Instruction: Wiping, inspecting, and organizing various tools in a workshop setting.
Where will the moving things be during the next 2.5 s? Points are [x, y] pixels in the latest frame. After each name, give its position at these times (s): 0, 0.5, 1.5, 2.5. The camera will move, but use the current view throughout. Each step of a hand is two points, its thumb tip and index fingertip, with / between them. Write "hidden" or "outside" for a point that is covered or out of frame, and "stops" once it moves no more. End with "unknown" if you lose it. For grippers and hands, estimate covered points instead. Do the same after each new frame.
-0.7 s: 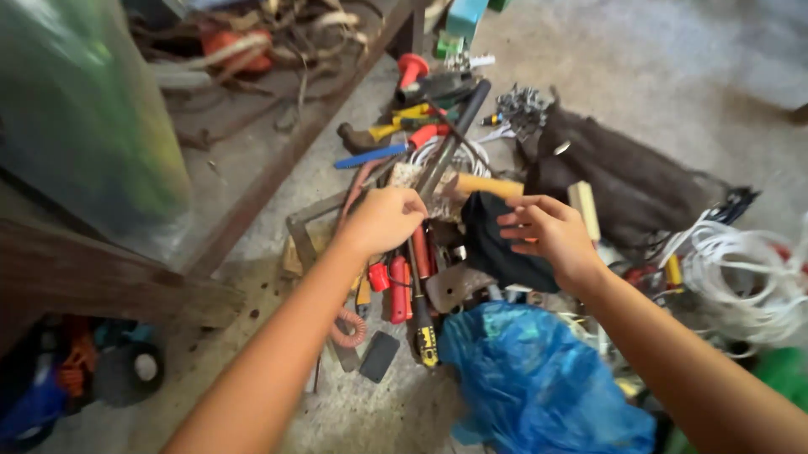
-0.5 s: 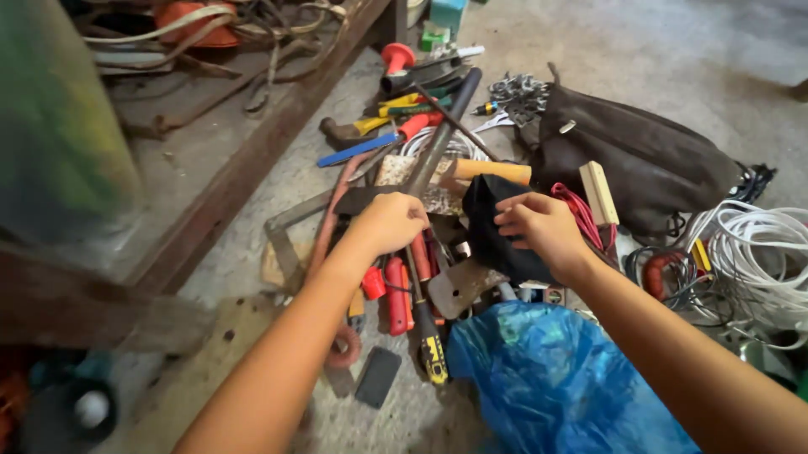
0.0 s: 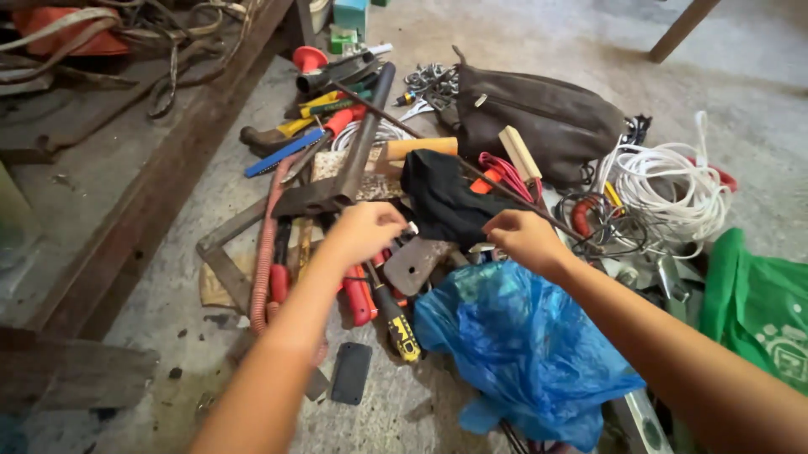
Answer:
black cloth: [448, 198] [447, 197] [572, 180] [543, 220]
left hand: [401, 230]/[403, 225] [320, 246]/[322, 244] [370, 244]/[367, 241] [432, 184]/[434, 136]
right hand: [494, 234]/[487, 230] [436, 229]/[456, 179] [622, 144]/[592, 135] [591, 184]/[564, 177]

